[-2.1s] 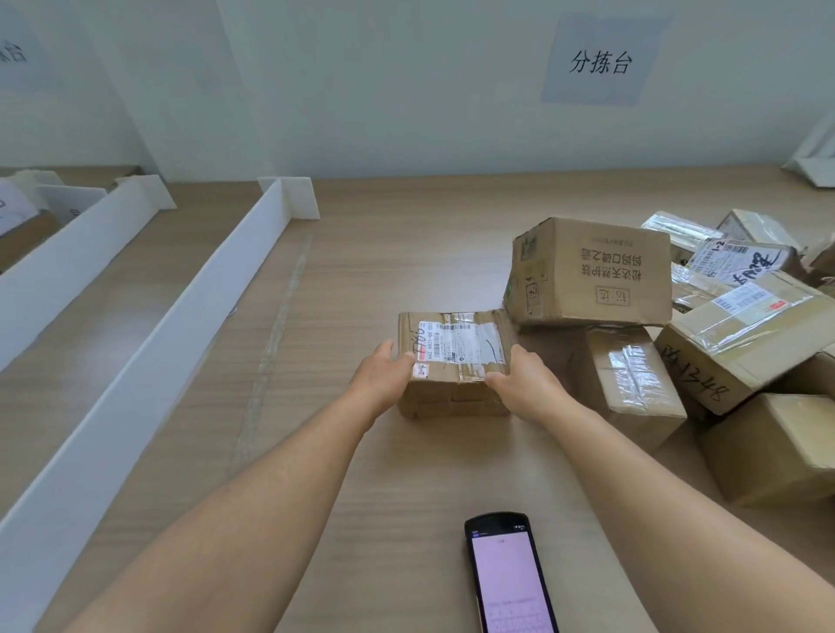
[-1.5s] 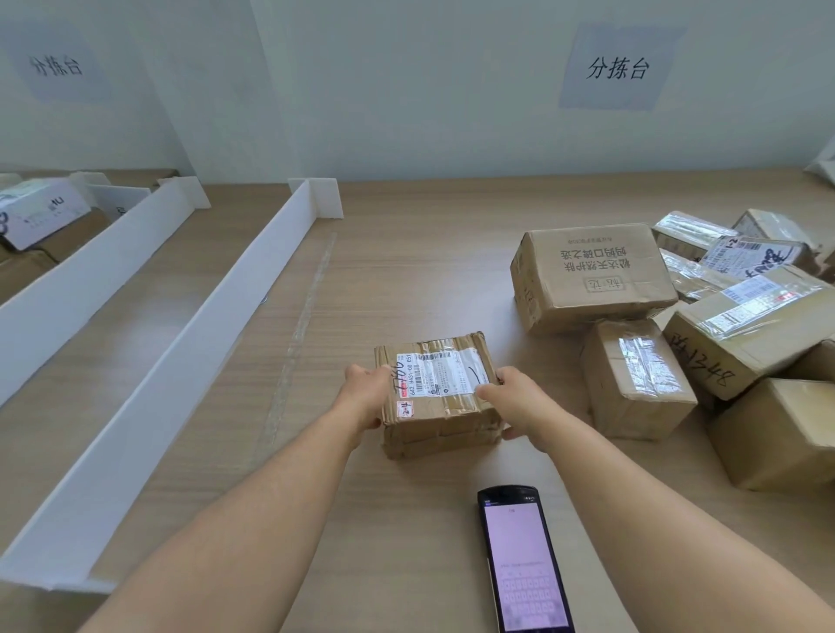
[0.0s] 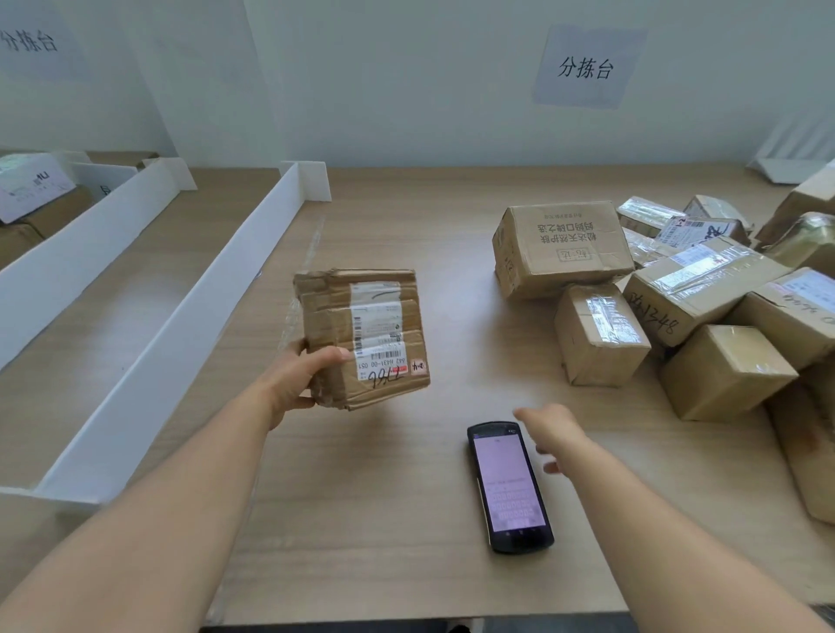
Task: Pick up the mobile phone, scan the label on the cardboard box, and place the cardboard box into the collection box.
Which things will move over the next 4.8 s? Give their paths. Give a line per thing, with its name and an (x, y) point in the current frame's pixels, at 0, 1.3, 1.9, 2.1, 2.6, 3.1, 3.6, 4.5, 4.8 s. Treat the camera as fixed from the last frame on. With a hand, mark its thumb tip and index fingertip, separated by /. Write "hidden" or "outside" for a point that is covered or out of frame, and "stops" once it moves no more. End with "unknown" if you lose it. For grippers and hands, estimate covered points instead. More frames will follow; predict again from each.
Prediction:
black handheld scanner phone: (509, 486) (432, 497) (469, 433) (463, 431) (467, 448) (514, 464) (515, 488) (514, 542) (519, 557)
worn taped cardboard box with red-marked label: (364, 337) (345, 334) (331, 317) (317, 317) (317, 337) (327, 345) (335, 383) (309, 360) (304, 363)
left hand: (352, 357)/(337, 345) (328, 355)/(326, 348) (312, 339)/(307, 332) (299, 338)/(292, 331) (304, 369)/(289, 344) (324, 386)/(288, 346) (337, 434)/(278, 385) (297, 418)/(248, 358) (296, 413)/(248, 358)
right hand: (514, 416)/(527, 430) (419, 483)/(451, 469) (480, 394)/(436, 421) (483, 389)/(419, 407) (475, 400)/(412, 428) (504, 418)/(475, 479) (552, 577)/(562, 505) outside/(572, 586) outside/(578, 601)

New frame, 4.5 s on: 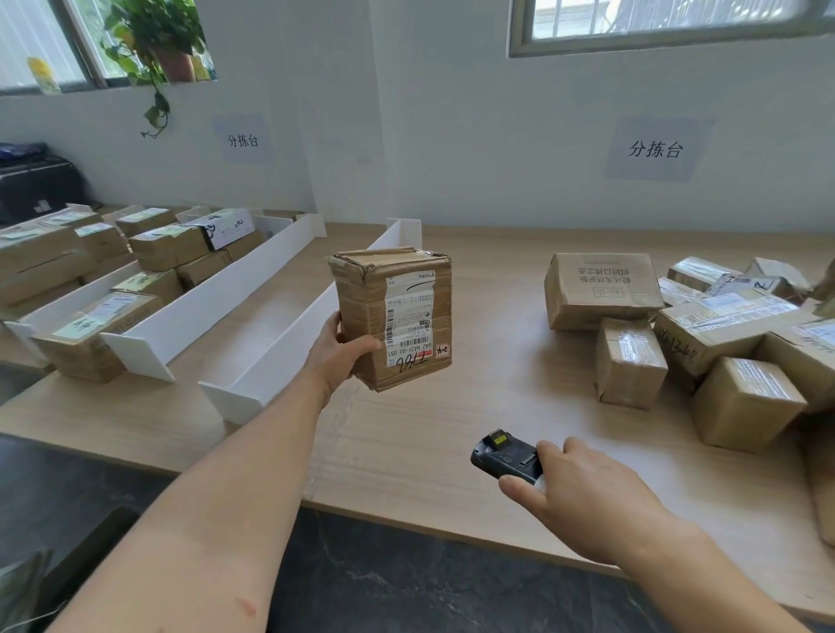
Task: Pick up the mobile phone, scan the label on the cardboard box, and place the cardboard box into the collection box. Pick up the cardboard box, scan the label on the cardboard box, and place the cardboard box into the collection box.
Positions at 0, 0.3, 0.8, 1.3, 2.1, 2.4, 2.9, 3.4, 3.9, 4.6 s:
black handheld scanner phone: (510, 459) (513, 473) (494, 462) (308, 494) outside outside (297, 461) (567, 391) (657, 369) (709, 404)
worn taped cardboard box with red-marked label: (394, 317) (391, 318) (380, 322) (145, 366) outside hidden hidden hidden hidden hidden
small cardboard box with blue-and-white label: (630, 363) (630, 363) (630, 363) (630, 363) (630, 363) (630, 363) (630, 363) (630, 363) (630, 363) (614, 380)
left hand: (383, 344)/(361, 314) (383, 343)/(361, 314) (375, 343)/(349, 317) (125, 406)/(62, 386) outside outside (222, 390)/(223, 394) (521, 330)/(488, 317) (637, 340)/(599, 320) (642, 384)/(607, 348)
right hand: (500, 467)/(533, 462) (502, 480)/(538, 475) (477, 483)/(515, 460) (273, 545)/(312, 478) outside outside (297, 484)/(336, 441) (556, 403)/(580, 391) (649, 365)/(680, 366) (701, 402)/(725, 403)

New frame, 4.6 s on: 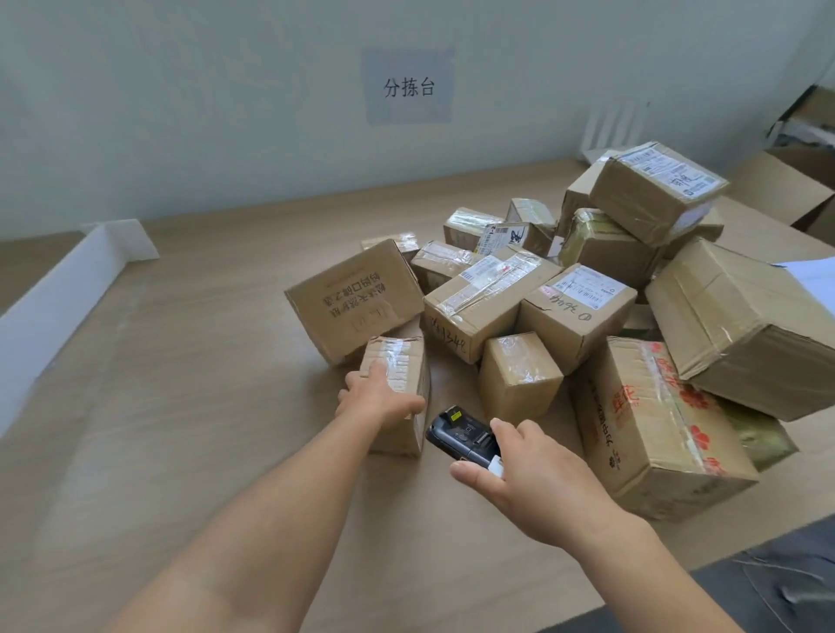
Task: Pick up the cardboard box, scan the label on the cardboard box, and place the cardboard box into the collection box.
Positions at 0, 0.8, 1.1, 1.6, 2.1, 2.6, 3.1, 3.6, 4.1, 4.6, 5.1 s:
black handheld scanner phone: (466, 440) (424, 523) (387, 531) (253, 626) outside outside outside outside hidden hidden hidden
small cardboard box with blue-and-white label: (395, 394) (351, 473) (295, 441) (173, 435) (156, 450) (140, 453) (72, 485) outside hidden hidden hidden
left hand: (416, 402)/(377, 360) (348, 506)/(314, 449) (259, 514)/(239, 461) (130, 527)/(92, 465) (116, 544)/(82, 480) (103, 541)/(62, 482) (35, 565)/outside outside unknown
right hand: (451, 455)/(486, 422) (405, 554)/(450, 518) (359, 564)/(417, 532) outside/(300, 621) outside outside outside outside unknown

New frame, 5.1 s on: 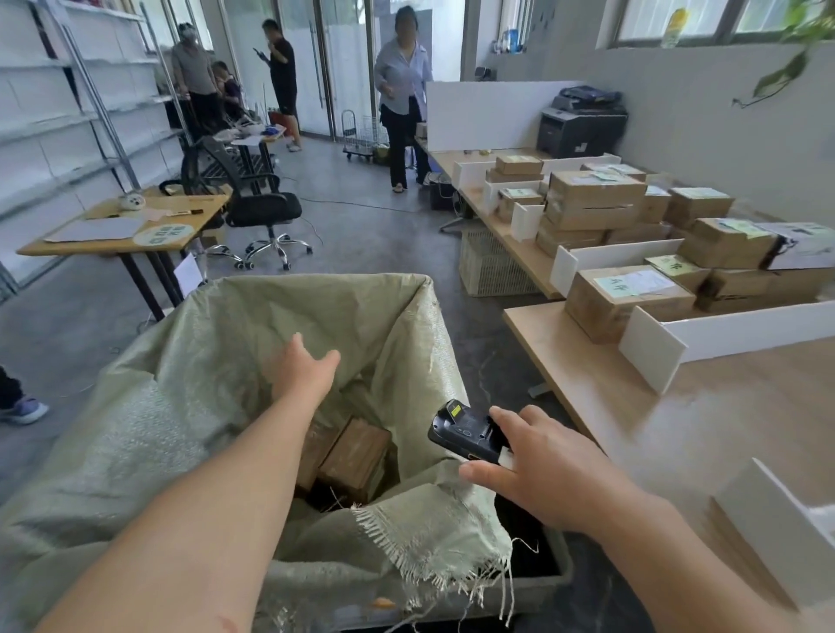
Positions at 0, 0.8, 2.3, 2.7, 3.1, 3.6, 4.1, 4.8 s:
black handheld scanner phone: (470, 435) outside hidden hidden hidden hidden hidden hidden
left hand: (336, 348)/(302, 333) (818, 453)/(782, 427) unknown
right hand: (455, 461)/(483, 401) outside unknown

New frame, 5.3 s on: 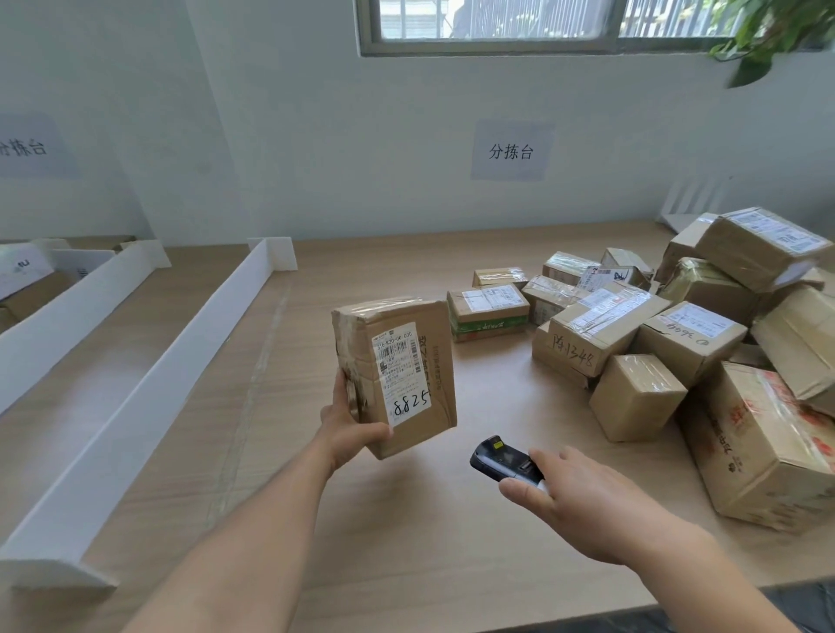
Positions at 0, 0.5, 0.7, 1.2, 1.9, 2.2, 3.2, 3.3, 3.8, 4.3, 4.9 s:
black handheld scanner phone: (509, 465) (522, 478) (525, 478) (521, 485) (327, 607) outside hidden hidden hidden hidden hidden
printed cardboard box marked 8825: (395, 375) (401, 366) (402, 367) (398, 374) (94, 484) outside hidden hidden hidden hidden hidden
left hand: (389, 436)/(343, 363) (396, 425)/(347, 355) (397, 424)/(346, 356) (394, 432)/(340, 364) (107, 543)/outside outside unknown
right hand: (500, 473)/(532, 483) (513, 487)/(546, 493) (515, 487)/(549, 495) (506, 505)/(542, 496) outside/(325, 590) outside unknown

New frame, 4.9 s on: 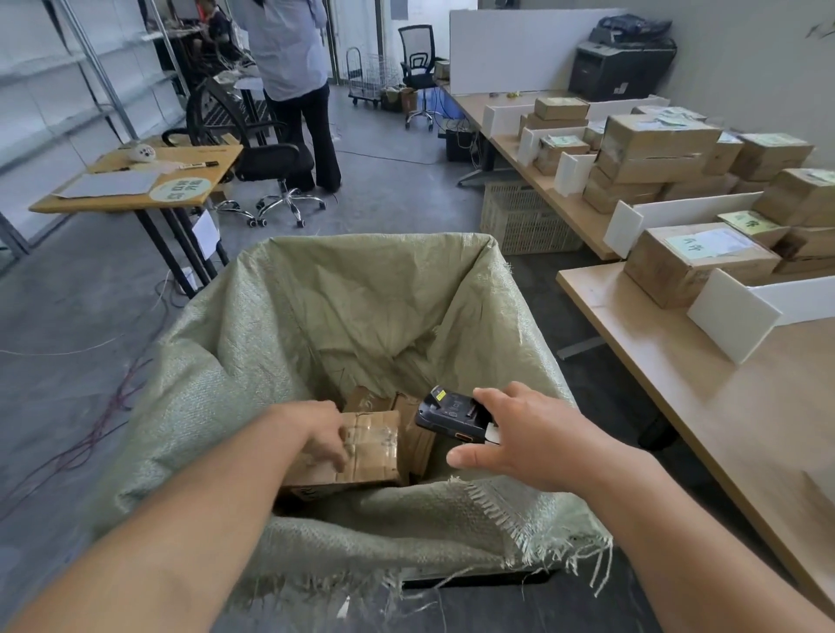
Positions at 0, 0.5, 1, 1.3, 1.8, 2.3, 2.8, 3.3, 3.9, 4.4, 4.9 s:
black handheld scanner phone: (457, 416) (488, 426) outside outside hidden hidden hidden hidden hidden hidden hidden
printed cardboard box marked 8825: (350, 452) (347, 489) (347, 489) hidden hidden hidden hidden hidden hidden hidden hidden
left hand: (342, 471)/(346, 446) (363, 430)/(372, 412) (719, 462)/(704, 386) outside unknown
right hand: (440, 453)/(466, 390) (473, 471)/(501, 399) outside outside unknown

